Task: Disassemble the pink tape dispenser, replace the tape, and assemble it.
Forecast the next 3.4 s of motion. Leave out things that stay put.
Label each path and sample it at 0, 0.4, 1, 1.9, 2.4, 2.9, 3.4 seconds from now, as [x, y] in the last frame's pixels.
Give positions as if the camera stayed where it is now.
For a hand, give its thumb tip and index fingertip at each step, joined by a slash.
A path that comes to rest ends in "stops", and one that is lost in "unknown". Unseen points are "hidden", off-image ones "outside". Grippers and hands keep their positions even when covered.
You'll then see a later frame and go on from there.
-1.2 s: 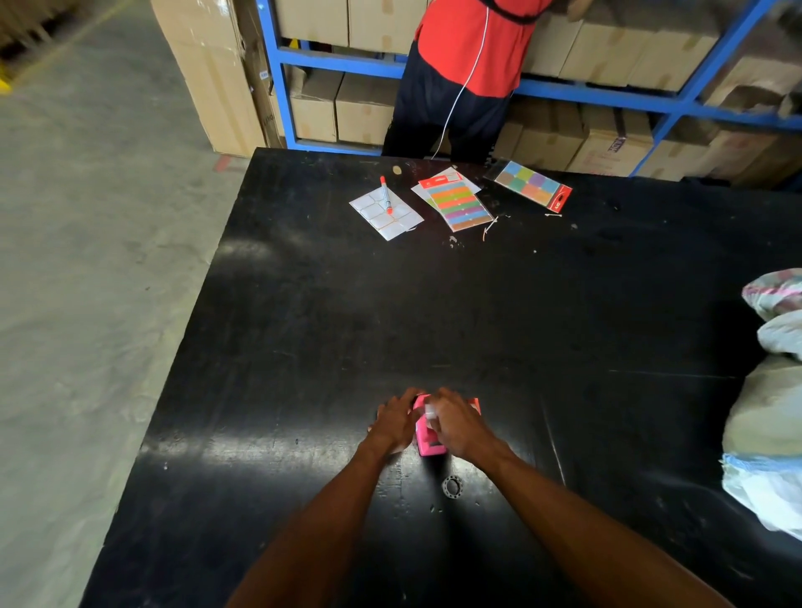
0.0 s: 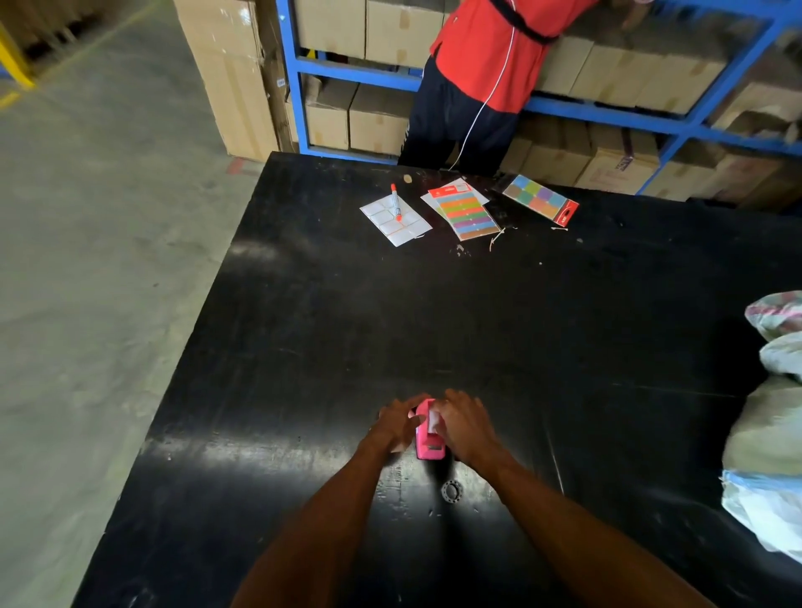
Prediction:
right hand: [438, 421]/[435, 410] [437, 409]/[435, 412] [436, 409]/[437, 415] [450, 455]/[442, 452] [436, 453]/[429, 458] [447, 478]/[442, 467] [439, 477]/[436, 459]

